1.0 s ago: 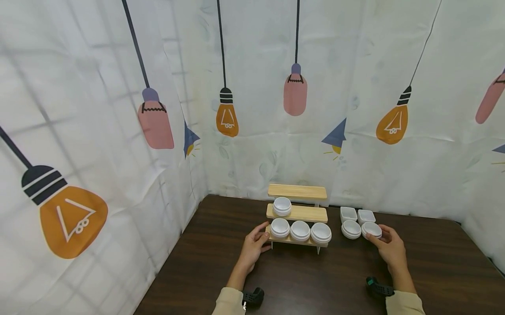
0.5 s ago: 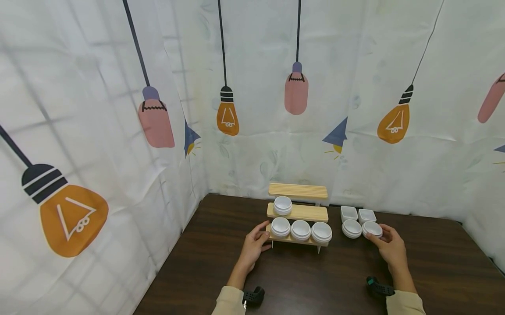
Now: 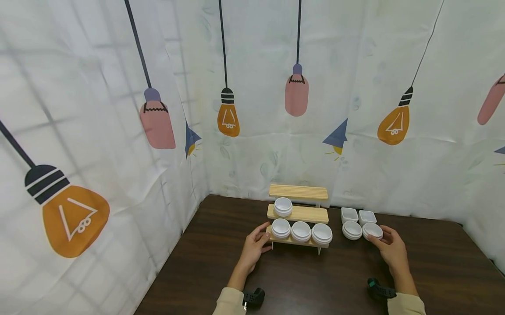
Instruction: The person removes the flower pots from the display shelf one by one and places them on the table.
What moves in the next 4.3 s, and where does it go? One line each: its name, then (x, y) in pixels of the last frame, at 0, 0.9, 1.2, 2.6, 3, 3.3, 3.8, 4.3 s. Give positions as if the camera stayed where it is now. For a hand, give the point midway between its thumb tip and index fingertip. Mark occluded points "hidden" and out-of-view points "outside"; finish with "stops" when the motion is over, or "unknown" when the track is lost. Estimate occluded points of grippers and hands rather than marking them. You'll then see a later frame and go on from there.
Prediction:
right hand: (371, 233) (374, 221) (362, 215) (305, 208) (295, 205) (290, 205) (285, 204) (280, 204)

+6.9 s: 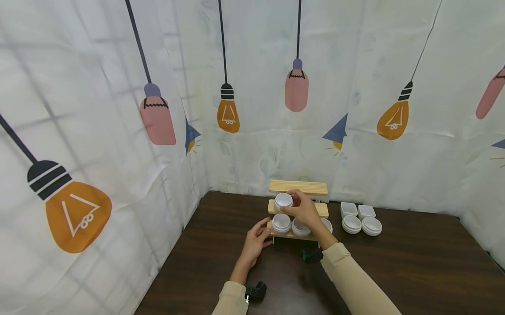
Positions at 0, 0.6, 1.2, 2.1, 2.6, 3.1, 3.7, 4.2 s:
round white ceramic flower pot: (283, 202) (285, 201) (289, 201) (305, 203) (314, 204) (321, 206) (332, 209) (340, 214)
right hand: (277, 201) (277, 200) (281, 199) (299, 203) (307, 205) (315, 206) (327, 209) (334, 213)

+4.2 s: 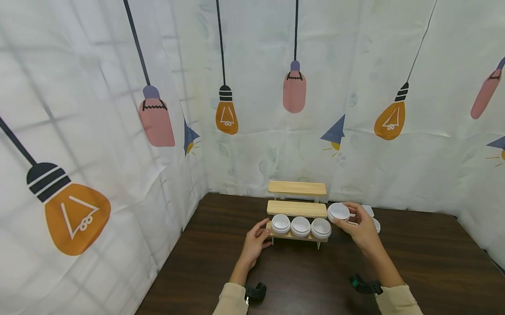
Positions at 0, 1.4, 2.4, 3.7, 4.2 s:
round white ceramic flower pot: (339, 214) (352, 230) (355, 235) (355, 239) (356, 239)
right hand: (332, 213) (347, 230) (351, 237) (351, 241) (351, 242)

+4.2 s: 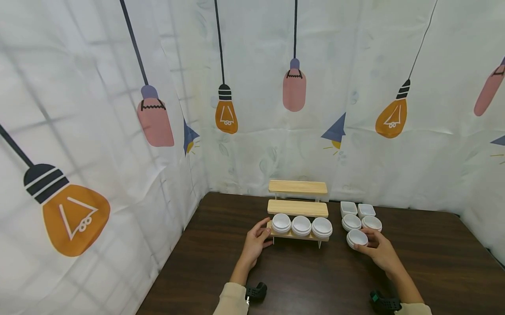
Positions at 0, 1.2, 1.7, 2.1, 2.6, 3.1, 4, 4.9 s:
right hand: (352, 241) (352, 241) (358, 237) (355, 228) (339, 227) (328, 225) (317, 223) (315, 227)

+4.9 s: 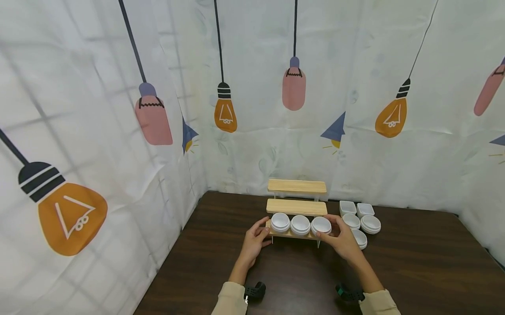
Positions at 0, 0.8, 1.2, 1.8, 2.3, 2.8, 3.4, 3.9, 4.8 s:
round white ceramic flower pot: (321, 227) (324, 228) (327, 226) (332, 224) (337, 223) (344, 222) (356, 223) (365, 224) (375, 229)
right hand: (314, 227) (317, 227) (320, 225) (326, 223) (331, 221) (337, 221) (349, 221) (361, 222) (370, 229)

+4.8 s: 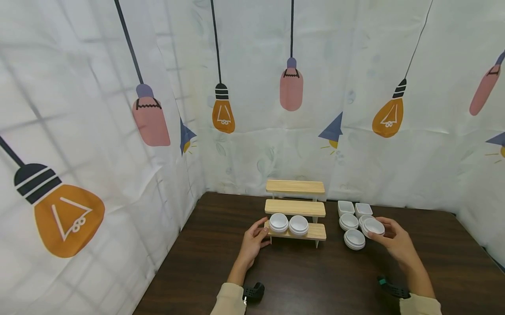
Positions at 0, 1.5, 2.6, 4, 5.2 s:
round white ceramic flower pot: (373, 228) (376, 240) stops
right hand: (368, 228) (370, 240) (370, 240) (369, 221) (310, 227)

